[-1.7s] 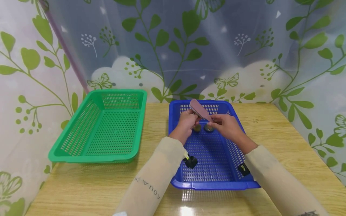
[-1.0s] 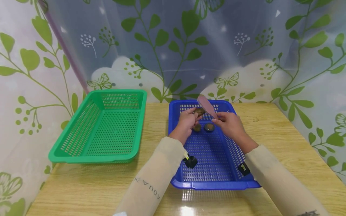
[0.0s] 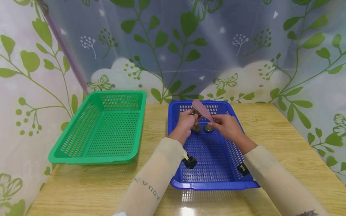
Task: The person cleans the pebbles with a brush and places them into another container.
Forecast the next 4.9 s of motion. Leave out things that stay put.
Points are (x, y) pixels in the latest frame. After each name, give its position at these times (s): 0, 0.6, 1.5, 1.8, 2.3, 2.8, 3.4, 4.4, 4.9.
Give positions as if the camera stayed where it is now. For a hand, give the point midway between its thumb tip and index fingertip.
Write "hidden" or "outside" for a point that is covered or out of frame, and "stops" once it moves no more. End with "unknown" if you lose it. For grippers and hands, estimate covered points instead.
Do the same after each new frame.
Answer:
pink brush: (202, 110) (206, 105) (204, 108) (207, 104) (200, 107) (201, 110) (208, 104) (203, 109) (208, 104)
right hand: (208, 120) (211, 115) (209, 119) (212, 115) (207, 117) (207, 120) (212, 114) (208, 119) (212, 115)

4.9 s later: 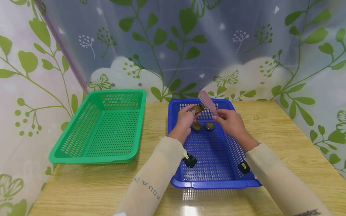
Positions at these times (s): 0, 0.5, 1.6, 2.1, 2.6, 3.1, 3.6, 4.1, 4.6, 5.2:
pink brush: (208, 103) (203, 105) (209, 102) (202, 107) (206, 108) (210, 103) (204, 105) (207, 106) (208, 101) (199, 109)
right hand: (212, 113) (208, 115) (213, 113) (208, 117) (210, 119) (213, 113) (209, 116) (210, 118) (212, 112) (205, 118)

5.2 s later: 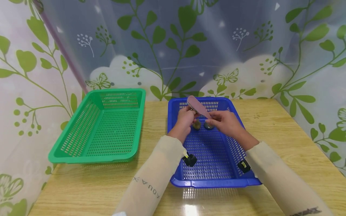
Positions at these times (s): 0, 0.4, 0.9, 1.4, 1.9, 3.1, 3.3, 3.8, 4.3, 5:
pink brush: (199, 107) (204, 106) (210, 99) (202, 104) (210, 105) (200, 109) (202, 108) (208, 102) stops
oblong brown pebble: (197, 108) (195, 109) (197, 108) (195, 108) (196, 107) (195, 108) (194, 109) (197, 107) (197, 106) (175, 90)
left hand: (195, 108) (193, 106) (193, 107) (193, 106) (192, 106) (192, 107) (193, 106) (192, 106) (194, 104) (175, 89)
right hand: (205, 117) (208, 118) (213, 112) (207, 116) (211, 117) (204, 119) (206, 121) (211, 117) (211, 114) (210, 113)

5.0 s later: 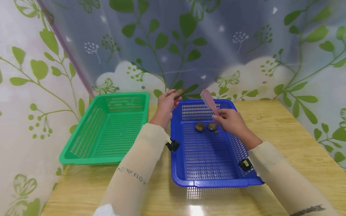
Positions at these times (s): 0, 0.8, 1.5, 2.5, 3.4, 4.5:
oblong brown pebble: (178, 93) (133, 89) (113, 104) hidden hidden (110, 126)
left hand: (177, 92) (134, 89) (117, 107) unknown

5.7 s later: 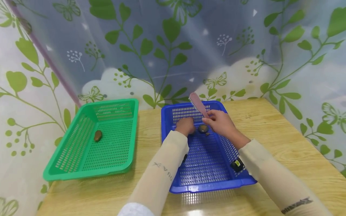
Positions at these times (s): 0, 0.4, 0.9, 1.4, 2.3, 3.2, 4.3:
pink brush: (199, 105) (199, 106) (198, 103) (201, 104) (203, 106) (195, 111) (193, 109)
rounded tan-brown pebble: hidden (196, 129) (196, 124) (195, 117) (196, 117) (189, 115) (188, 115)
left hand: (192, 125) (195, 130) (198, 123) (194, 114) (194, 113) (188, 110) (189, 111)

